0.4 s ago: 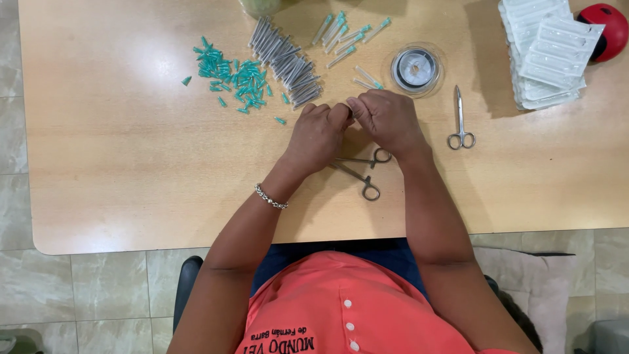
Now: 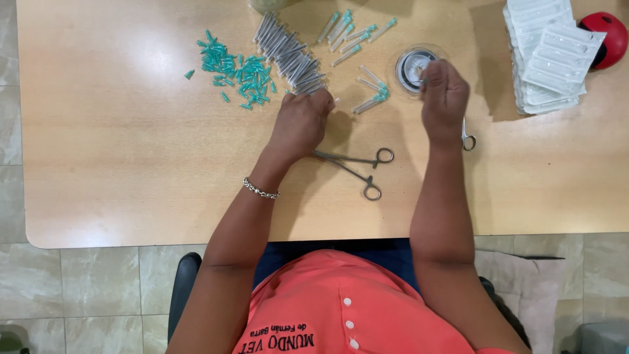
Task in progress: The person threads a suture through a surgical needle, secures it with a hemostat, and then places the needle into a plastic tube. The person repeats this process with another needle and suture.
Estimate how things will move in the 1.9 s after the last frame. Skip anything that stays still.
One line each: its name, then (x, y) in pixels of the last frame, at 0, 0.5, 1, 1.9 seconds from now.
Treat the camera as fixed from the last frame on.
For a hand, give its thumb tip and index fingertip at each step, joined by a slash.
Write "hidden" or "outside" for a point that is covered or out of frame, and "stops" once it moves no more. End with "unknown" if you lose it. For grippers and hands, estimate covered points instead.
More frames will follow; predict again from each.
round clear spool of black suture: (420, 70) (420, 70) (420, 70) (429, 53)
needle with teal hub: (420, 79) (366, 89) (350, 109) (350, 124)
clear plastic needle cap: (332, 101) (335, 99) (342, 110) hidden
left hand: (325, 109)/(325, 110) (334, 97)/(339, 100) (340, 111)/(342, 109) (348, 112)/(341, 105)
right hand: (436, 61)/(422, 84) (374, 83)/(379, 81) (350, 111)/(353, 105) (410, 69)/(451, 32)

